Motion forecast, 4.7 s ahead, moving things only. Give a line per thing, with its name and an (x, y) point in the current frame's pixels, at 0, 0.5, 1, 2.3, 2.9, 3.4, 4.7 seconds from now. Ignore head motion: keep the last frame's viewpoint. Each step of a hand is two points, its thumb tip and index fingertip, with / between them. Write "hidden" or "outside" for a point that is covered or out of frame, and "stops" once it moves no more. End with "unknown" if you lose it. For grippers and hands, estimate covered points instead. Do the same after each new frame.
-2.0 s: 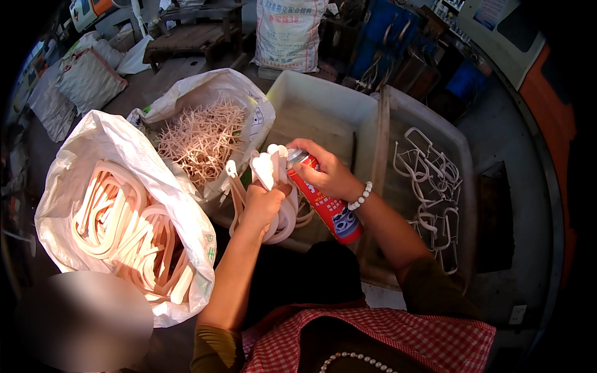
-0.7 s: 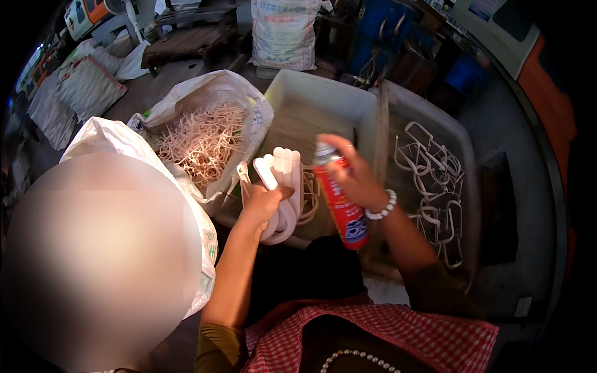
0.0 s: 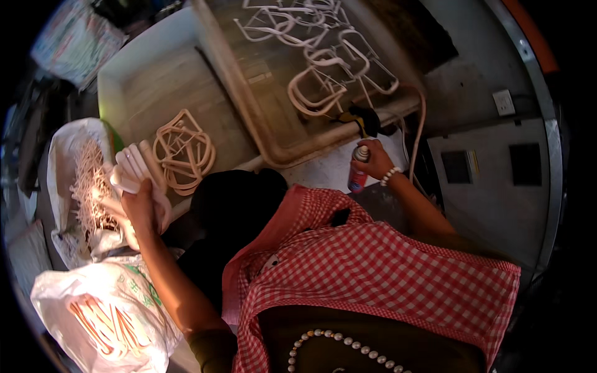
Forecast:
red aerosol spray can: (358, 171) (340, 158) (342, 155) hidden (345, 204) hidden hidden
bunch of pale pink plastic handles: (141, 182) (145, 200) (152, 190) (134, 214) (145, 231) (161, 321) (123, 326)
white woven sack of pink handles: (107, 317) (107, 317) (107, 317) (107, 317) (107, 317) (107, 317) (108, 333)
left hand: (145, 180)/(143, 176) (149, 192)/(148, 192) (157, 182)/(152, 173) (126, 202)/(126, 190) (85, 280)/(110, 214) (189, 359)/(164, 264) (140, 324)/(135, 306)
right hand: (356, 164)/(361, 143) (342, 165)/(351, 147) (342, 156)/(353, 142) (131, 200)/(127, 199) (194, 197)/(186, 213) (154, 274)/(142, 294) (132, 302)/(133, 295)

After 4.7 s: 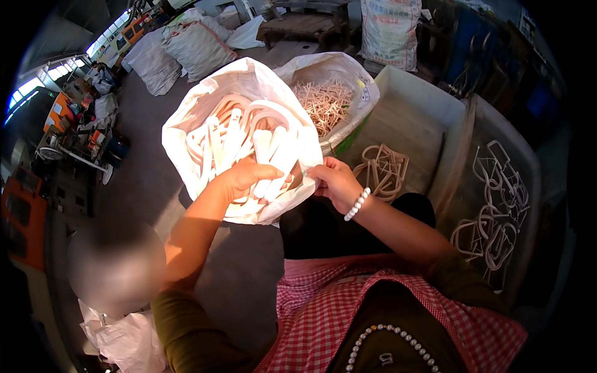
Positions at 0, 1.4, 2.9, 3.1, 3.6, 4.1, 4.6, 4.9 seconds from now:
white woven sack of pink handles: (241, 142) (239, 126) (265, 120) stops
bunch of pale pink plastic handles: (381, 172) (381, 172) (396, 160) (412, 144) (368, 130) (397, 149) (390, 152) (383, 141)
left hand: (281, 176)/(293, 170) (164, 150)/(170, 149) (371, 157)/(373, 161) (360, 133)/(364, 135) (336, 109)/(344, 106) (362, 157)/(369, 158) (370, 127)/(383, 138) (385, 143)/(384, 143)
right hand: (305, 167)/(308, 167) (283, 50)/(283, 50) (415, 164)/(413, 164) (438, 155)/(436, 157) (425, 163)/(429, 163) (416, 144)/(410, 145) (390, 188)/(390, 173) (402, 192)/(399, 175)

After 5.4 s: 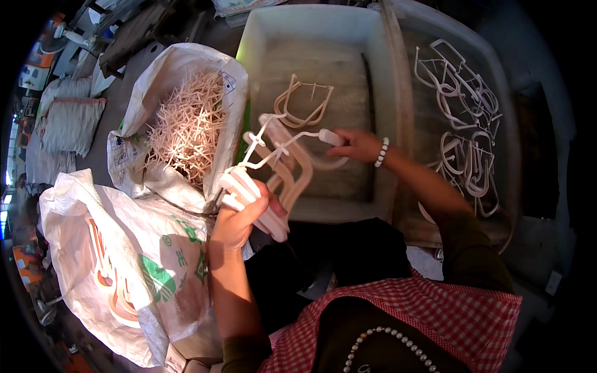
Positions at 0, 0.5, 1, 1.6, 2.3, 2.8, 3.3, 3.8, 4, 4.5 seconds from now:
bunch of pale pink plastic handles: (266, 185) (274, 180) (281, 175) (293, 211) (286, 189) (287, 220) (283, 250) (253, 231) (281, 230) (245, 271)
left hand: (265, 197)/(266, 191) (270, 169)/(272, 157) (305, 187)/(300, 175) (296, 177)/(300, 174) (303, 197)/(302, 183) (307, 223)/(302, 200) (307, 250)/(302, 228) (334, 284)/(330, 268) (315, 274)/(321, 263) (279, 230)/(278, 214)
right hand: (329, 156)/(328, 144) (303, 144)/(308, 135) (295, 119)/(277, 146) (244, 231)/(219, 198) (320, 115)/(317, 120) (288, 204)/(283, 193) (303, 228)/(292, 215) (373, 152)/(334, 155) (450, 134)/(301, 166) (286, 349)/(244, 338)

